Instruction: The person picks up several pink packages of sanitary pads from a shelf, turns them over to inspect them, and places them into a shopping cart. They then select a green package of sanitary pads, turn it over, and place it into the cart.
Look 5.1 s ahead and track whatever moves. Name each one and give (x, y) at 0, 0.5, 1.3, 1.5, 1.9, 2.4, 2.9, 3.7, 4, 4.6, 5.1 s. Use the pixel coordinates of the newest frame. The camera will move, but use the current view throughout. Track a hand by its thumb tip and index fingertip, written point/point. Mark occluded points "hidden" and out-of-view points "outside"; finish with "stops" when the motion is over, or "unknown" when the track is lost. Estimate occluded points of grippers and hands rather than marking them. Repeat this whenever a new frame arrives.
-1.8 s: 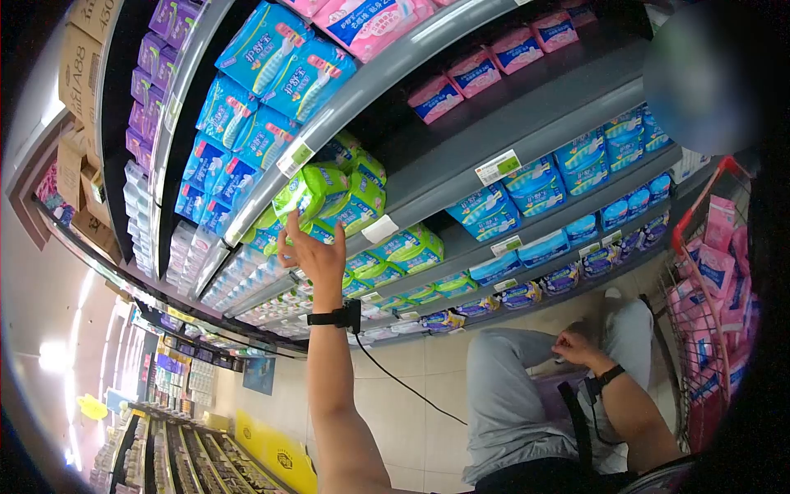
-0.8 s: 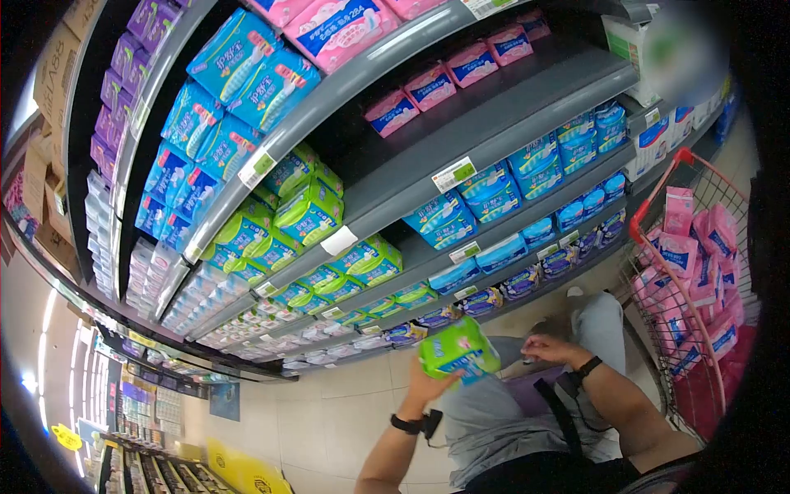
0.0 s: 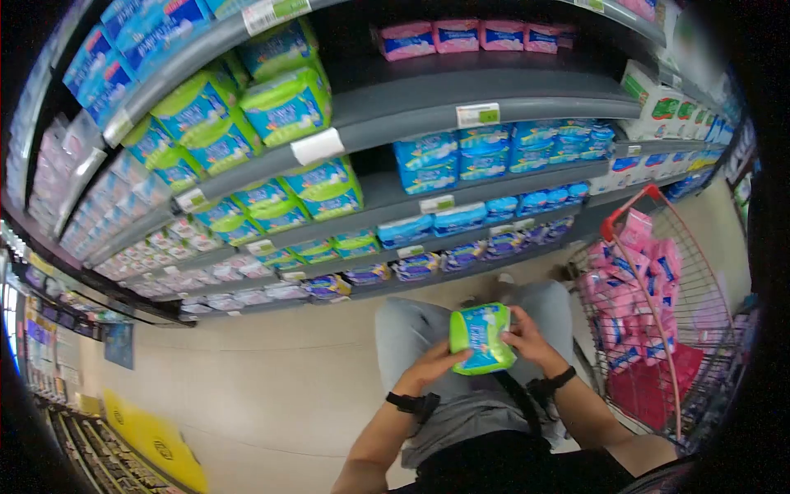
green sanitary pad package: (481, 338) (470, 346) (486, 304) (488, 309) (489, 319) (498, 324) (491, 323) (490, 323) (488, 319) stops
left hand: (468, 347)/(472, 333) (439, 329)/(461, 332) (491, 318)/(465, 282) (489, 328)/(473, 285) (493, 341)/(477, 292) (495, 349)/(489, 299) (488, 322)/(474, 298) (486, 319)/(472, 299) (485, 317)/(469, 297) (490, 322)/(471, 296) (488, 323)/(469, 294)
right hand: (499, 336)/(501, 311) (490, 325)/(470, 314) (503, 312)/(498, 302) (502, 308)/(497, 304) (499, 320)/(496, 303) (502, 322)/(499, 301) stops

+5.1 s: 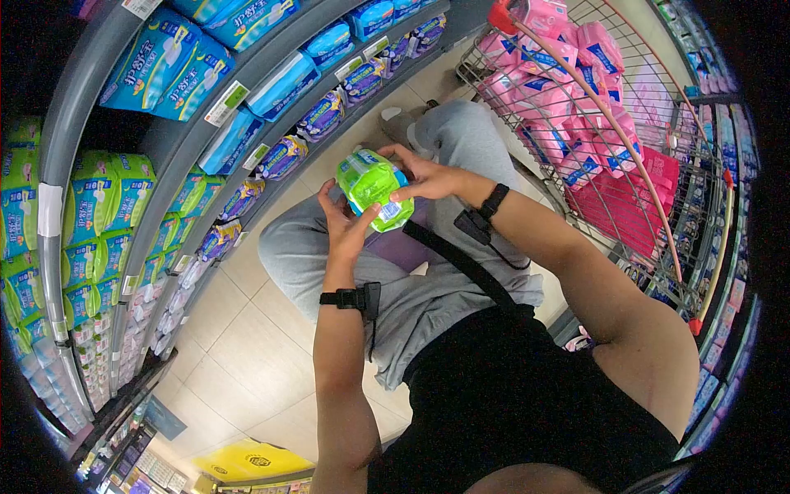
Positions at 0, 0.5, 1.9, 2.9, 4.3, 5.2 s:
left hand: (378, 206)/(336, 179) (375, 202)/(337, 179) (370, 203)/(337, 180) (367, 198)/(333, 180) (377, 207)/(367, 194) (364, 199)/(357, 192)
right hand: (393, 200)/(378, 157) (388, 197)/(376, 160) (388, 189)/(382, 156) (389, 189)/(387, 160) (387, 181)/(385, 187) (389, 162)/(384, 162)

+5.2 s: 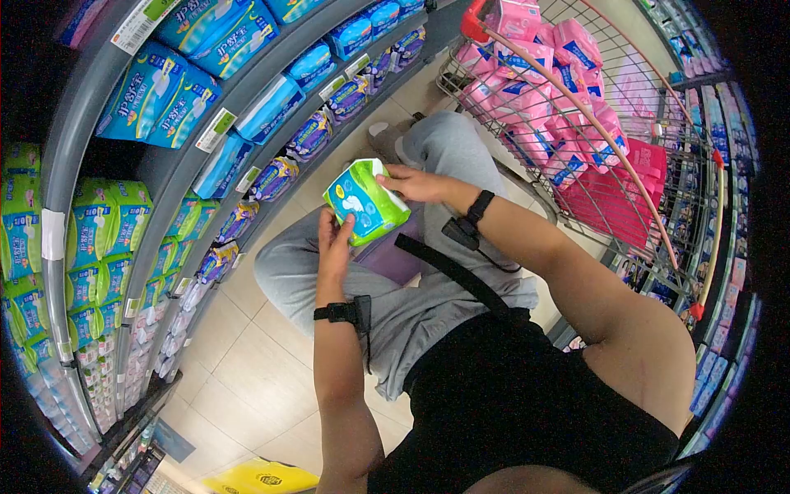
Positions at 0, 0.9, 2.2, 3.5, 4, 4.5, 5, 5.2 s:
green sanitary pad package: (365, 201) (372, 205) (625, 118) stops
green sanitary pad package: hidden hidden hidden hidden hidden hidden (186, 310) (280, 268)
left hand: (352, 215)/(345, 209) (360, 225)/(337, 209) (331, 225)/(332, 221) unknown
right hand: (375, 178)/(371, 178) (381, 190)/(363, 202) (386, 119)/(362, 129) (365, 135)/(358, 141) (353, 142)/(343, 145) (365, 145)/(355, 147) (379, 167)/(368, 166) (383, 178)/(371, 179)

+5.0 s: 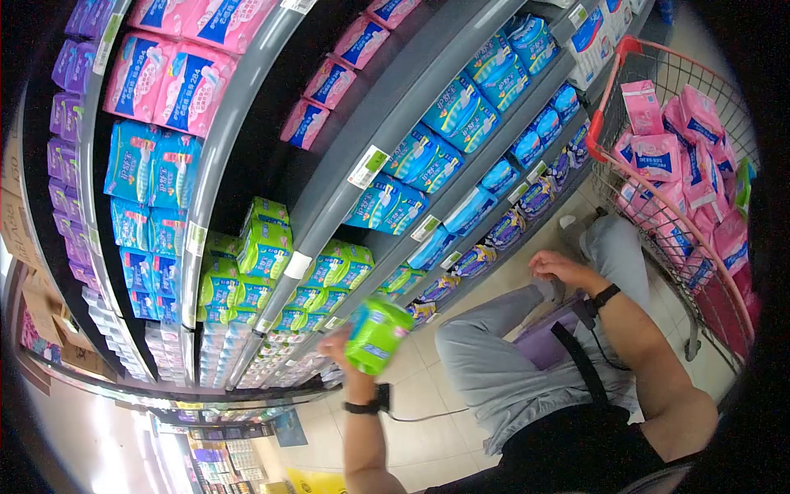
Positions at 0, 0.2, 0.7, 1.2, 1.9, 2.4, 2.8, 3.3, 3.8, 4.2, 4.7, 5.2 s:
green sanitary pad package: (378, 335) (448, 328) (536, 305) (532, 300) (528, 292) (534, 288) (533, 288) (527, 290) (533, 285) (535, 281) (526, 288) (532, 292)
left hand: (378, 331)/(352, 320) (456, 343)/(427, 320) (524, 301)/(532, 297) (531, 309)/(511, 290) (531, 305)/(508, 284) (521, 297)/(511, 287) (534, 313)/(507, 280) (531, 303)/(514, 286) (533, 305)/(512, 283) (531, 303)/(513, 283) (521, 297)/(502, 283) (536, 316)/(513, 282)
right hand: (537, 270)/(531, 268) (539, 279)/(533, 278) (540, 308)/(539, 299) (542, 289)/(541, 275) (539, 281)/(538, 274) (543, 280)/(543, 264) (543, 272)/(543, 277) (542, 283)/(536, 268) (543, 280)/(545, 263) (543, 290)/(550, 250) (534, 294)/(539, 272) (544, 316)/(537, 267)

